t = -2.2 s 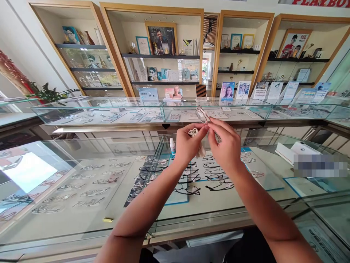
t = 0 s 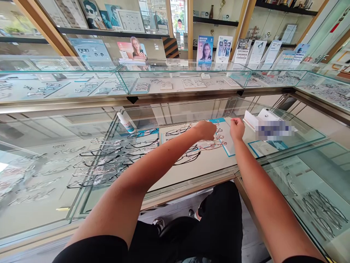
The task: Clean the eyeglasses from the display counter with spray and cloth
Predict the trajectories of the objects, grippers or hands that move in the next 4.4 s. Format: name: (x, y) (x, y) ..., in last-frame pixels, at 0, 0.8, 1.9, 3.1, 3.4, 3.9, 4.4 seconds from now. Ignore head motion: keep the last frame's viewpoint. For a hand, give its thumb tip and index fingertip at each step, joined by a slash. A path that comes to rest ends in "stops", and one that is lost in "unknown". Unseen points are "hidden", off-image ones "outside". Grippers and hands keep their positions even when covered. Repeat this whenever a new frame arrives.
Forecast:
pink round-framed eyeglasses: (211, 145) (223, 144) (104, 62) (113, 60) (113, 62) (120, 69) (119, 67)
beige cleaning cloth: hidden (218, 137) (69, 94) (95, 95) (99, 93) (110, 102) (111, 101)
left hand: (211, 138)/(211, 137) (220, 144)/(220, 145) (94, 67)/(105, 76) (114, 70)/(118, 78) (110, 70)/(115, 78) (120, 79)/(120, 86) (120, 80)/(121, 86)
right hand: (233, 121)/(230, 121) (234, 120)/(230, 121) (143, 97)/(151, 107) (120, 77)/(134, 89) (141, 66)/(147, 77) (162, 56)/(163, 37) (146, 60)/(146, 17)

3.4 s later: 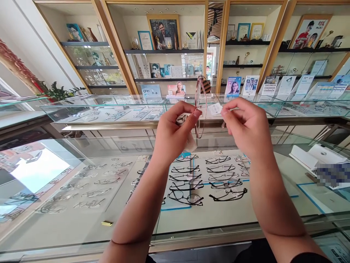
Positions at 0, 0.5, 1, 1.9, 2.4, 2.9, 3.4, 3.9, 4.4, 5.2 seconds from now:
pink round-framed eyeglasses: (201, 107) (199, 110) (200, 110) (201, 108) (197, 104) (183, 99) (203, 110) (203, 110) (215, 101) (216, 101)
beige cleaning cloth: (186, 128) (185, 132) (186, 132) (190, 129) (188, 127) (178, 121) (193, 129) (193, 132) (197, 159) (194, 173)
left hand: (198, 113)/(197, 117) (197, 117)/(194, 121) (196, 117)/(195, 121) (198, 114)/(197, 120) (196, 112)/(194, 118) (185, 105)/(182, 113) (201, 116)/(200, 121) (201, 113)/(201, 118) (200, 152)/(206, 146) (178, 146)/(175, 136)
right hand: (223, 110)/(223, 117) (237, 102)/(238, 90) (228, 107)/(231, 81) (209, 119)/(204, 101) (207, 120)/(199, 107) (209, 124)/(209, 128) (201, 130)/(200, 124) (199, 124)/(194, 113) (209, 118)/(204, 104) (210, 120)/(205, 105)

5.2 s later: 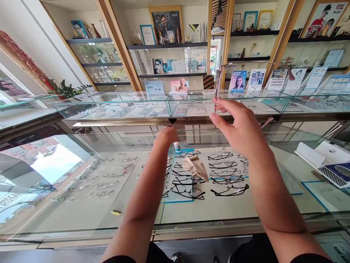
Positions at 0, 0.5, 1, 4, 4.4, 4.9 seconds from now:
pink round-framed eyeglasses: (218, 96) (217, 97) (225, 101) (212, 139) stops
small white spray bottle: (177, 145) (181, 137) (189, 122) (174, 140) (171, 146) (171, 150)
right hand: (212, 115)/(207, 100) (211, 116)/(207, 101) (217, 112)/(214, 98) (213, 138)/(205, 141) stops

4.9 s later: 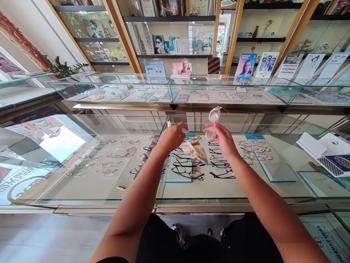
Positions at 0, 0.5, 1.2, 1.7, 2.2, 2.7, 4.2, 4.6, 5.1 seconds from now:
pink round-framed eyeglasses: (213, 124) (212, 124) (213, 124) (211, 124) (208, 125) (217, 122) (215, 127) (203, 135) (203, 135)
beige cleaning cloth: (196, 151) (199, 152) (188, 135) (185, 134) (195, 141) (205, 144) (193, 139) (192, 135) (196, 136)
left hand: (183, 135)/(187, 130) (195, 154)/(198, 154) (188, 126)/(190, 126) (185, 121)/(191, 121) (199, 135)/(200, 125) (207, 134)/(205, 133) (189, 126)/(188, 123) (193, 127)/(190, 125) (198, 124)/(197, 127)
right hand: (214, 123)/(205, 126) (214, 122)/(204, 127) (214, 122)/(205, 127) (213, 124)/(202, 127) (208, 128)/(198, 131) (220, 120)/(209, 121) (217, 125)/(209, 131) (201, 131)/(195, 139) (202, 132)/(197, 140)

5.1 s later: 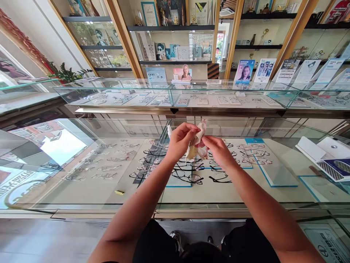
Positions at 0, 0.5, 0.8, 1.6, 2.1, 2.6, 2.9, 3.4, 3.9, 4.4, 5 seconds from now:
pink round-framed eyeglasses: (202, 139) (201, 139) (200, 139) (199, 140) (198, 144) (198, 142) (198, 142) (199, 145) (204, 145) (210, 148) (200, 137)
beige cleaning cloth: (195, 141) (194, 143) (193, 132) (193, 133) (193, 132) (196, 134) (202, 136) (201, 136) (206, 135) (211, 139) (196, 129)
left hand: (197, 129)/(196, 131) (200, 134)/(197, 138) (196, 129)/(196, 132) (196, 130)/(195, 129) (193, 123)/(197, 140) (199, 133)/(197, 136) (203, 140)/(198, 143) (201, 131)/(195, 139) (203, 133)/(202, 137) (211, 140)/(211, 144) (197, 127)/(194, 132)
right hand: (201, 136)/(196, 144) (198, 139)/(196, 147) (197, 139)/(193, 147) (198, 139)/(190, 146) (197, 141)/(190, 149) (198, 140)/(193, 150) (197, 141)/(191, 145) (196, 145)/(191, 146) (214, 128)/(207, 128) (219, 124)/(218, 139) (218, 129)/(220, 140)

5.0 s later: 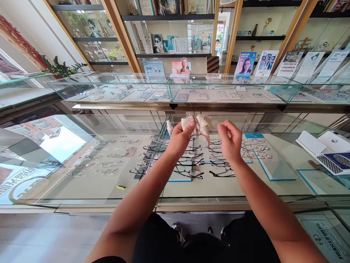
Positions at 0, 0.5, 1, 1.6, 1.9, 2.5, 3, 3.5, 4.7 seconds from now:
pink round-framed eyeglasses: (200, 132) (199, 130) (199, 130) (200, 132) (201, 132) (205, 124) (213, 122) (209, 125) (209, 125)
beige cleaning cloth: (196, 124) (196, 123) (196, 125) (197, 129) (200, 130) (198, 125) (204, 132) (206, 137) (207, 138)
left hand: (197, 121)/(194, 127) (198, 123)/(198, 125) (200, 126)/(198, 124) (205, 133)/(201, 131) (208, 137)/(203, 135) (192, 118)/(197, 124) (201, 126)/(204, 137) (207, 132)/(207, 141) (217, 141)/(212, 137)
right hand: (218, 123)/(220, 135) (202, 134)/(200, 134) (203, 135)/(204, 135) (202, 137)/(201, 139) (202, 140)/(201, 138) (210, 128)/(210, 130) (216, 123)/(213, 125) (212, 126)/(210, 130) (210, 126)/(209, 131)

